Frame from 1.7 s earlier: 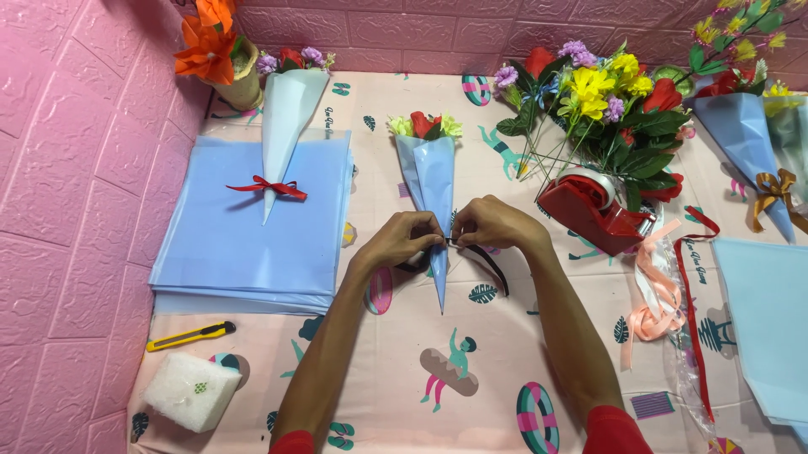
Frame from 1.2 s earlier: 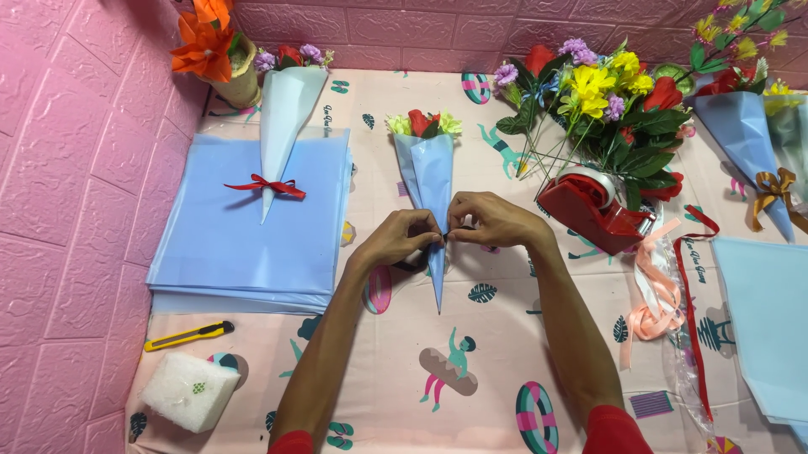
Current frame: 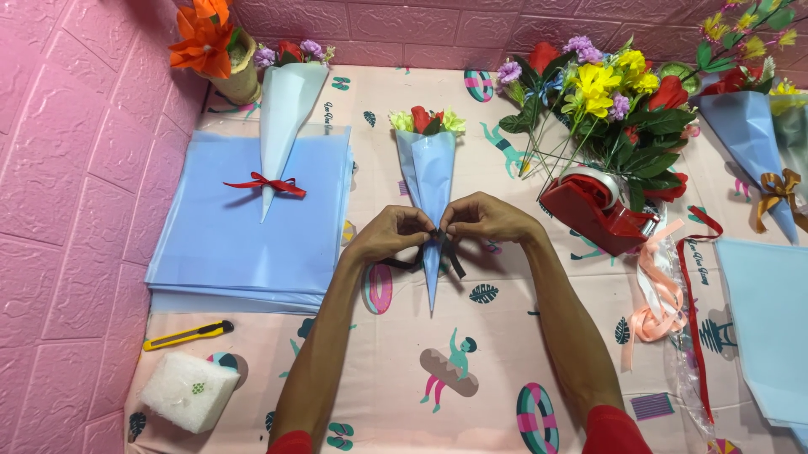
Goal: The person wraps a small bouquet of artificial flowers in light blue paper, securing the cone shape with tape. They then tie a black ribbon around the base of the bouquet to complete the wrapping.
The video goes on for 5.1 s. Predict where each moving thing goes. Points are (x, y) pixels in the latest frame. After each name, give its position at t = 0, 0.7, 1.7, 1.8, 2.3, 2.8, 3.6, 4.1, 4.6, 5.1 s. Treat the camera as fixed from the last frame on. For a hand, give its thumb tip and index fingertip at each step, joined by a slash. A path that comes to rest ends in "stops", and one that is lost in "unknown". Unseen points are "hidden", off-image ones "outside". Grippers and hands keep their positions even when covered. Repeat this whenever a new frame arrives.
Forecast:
left hand: (429, 238)/(435, 232) (431, 242)/(438, 235) (429, 237)/(436, 230) (431, 236)/(437, 230) (430, 235)/(433, 226) (433, 234)/(434, 230) (431, 235)/(437, 228) (431, 239)/(429, 214) (432, 240)/(429, 217) (437, 242)/(438, 228)
right hand: (444, 231)/(439, 234) (456, 245)/(459, 245) (447, 241)/(455, 241) (444, 236)/(451, 240) (441, 237)/(444, 237) (443, 238)/(443, 236) (445, 239)/(440, 235) (442, 247)/(432, 227) (441, 247)/(430, 233) (441, 235)/(439, 227)

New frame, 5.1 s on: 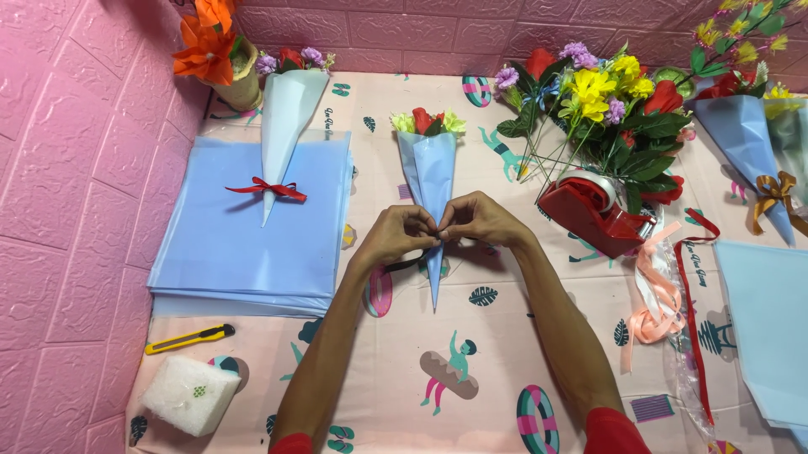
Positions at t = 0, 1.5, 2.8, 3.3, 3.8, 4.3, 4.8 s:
blue-wrapped bouquet with red and pale yellow flowers: (429, 175) (427, 172) (428, 163) (428, 164) (427, 162) stops
black ribbon: (438, 240) (435, 234) (435, 218) (438, 219) (438, 219) (439, 215) (429, 212)
left hand: (435, 246)/(436, 231) (432, 234)/(433, 230) (433, 222)/(433, 221) (436, 220)/(436, 223) (435, 219)/(436, 226) (427, 222)/(424, 225) (413, 207)/(418, 208)
right hand: (439, 239)/(437, 230) (438, 239)/(439, 231) (438, 221)/(438, 212) (438, 216)/(440, 212) (437, 218)/(443, 205) (451, 205)/(457, 196) (466, 190)/(453, 187)

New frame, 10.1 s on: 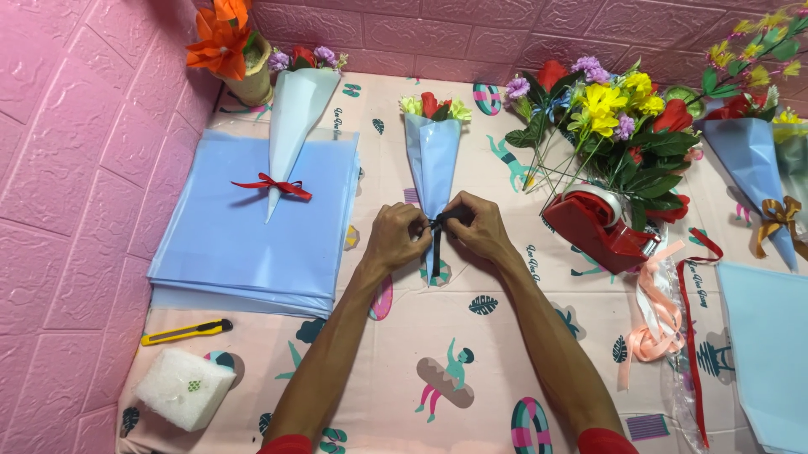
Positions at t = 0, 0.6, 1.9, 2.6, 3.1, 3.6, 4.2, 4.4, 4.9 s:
blue-wrapped bouquet with red and pale yellow flowers: (433, 159) (434, 159) (436, 159) (437, 161) (431, 161) (428, 163) (440, 151) (434, 148) (347, 106)
black ribbon: (436, 224) (439, 224) (439, 224) (438, 227) (429, 222) (428, 228) (429, 229) (422, 228) (335, 188)
left hand: (429, 229)/(426, 230) (429, 225)/(421, 223) (448, 269)/(425, 211) (424, 232)/(417, 220) (428, 230)/(416, 211) (425, 246)/(418, 219) (424, 242)/(422, 219) (417, 240)/(414, 219) (332, 201)/(326, 181)
right hand: (449, 221)/(445, 213) (457, 219)/(448, 208) (433, 117)/(435, 122) (454, 158)/(461, 169) (429, 183)/(433, 178) (445, 151)/(450, 142) (461, 139)/(467, 122) (456, 138)/(460, 122) (357, 131)/(369, 105)

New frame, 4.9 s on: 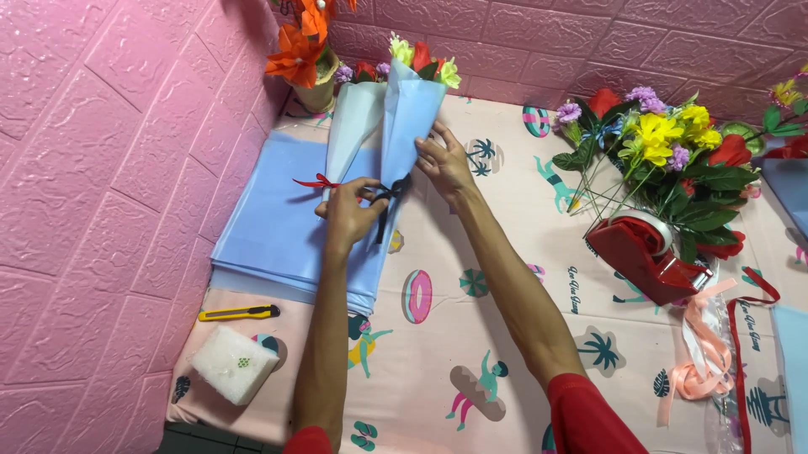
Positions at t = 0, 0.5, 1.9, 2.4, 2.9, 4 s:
blue-wrapped bouquet with red and pale yellow flowers: (407, 119) (377, 124) (351, 113) stops
black ribbon: (389, 193) (361, 184) (330, 173) stops
left hand: (385, 205)/(381, 185) (355, 195)/(349, 183) (330, 190)/(318, 171) (333, 187)/(315, 169) (406, 206)/(387, 161) (395, 223)/(381, 171)
right hand: (415, 142)/(426, 119) (385, 162)/(398, 130) (374, 166)/(366, 124) (397, 196)/(398, 175) (401, 202)/(405, 195) (400, 210)/(393, 201)

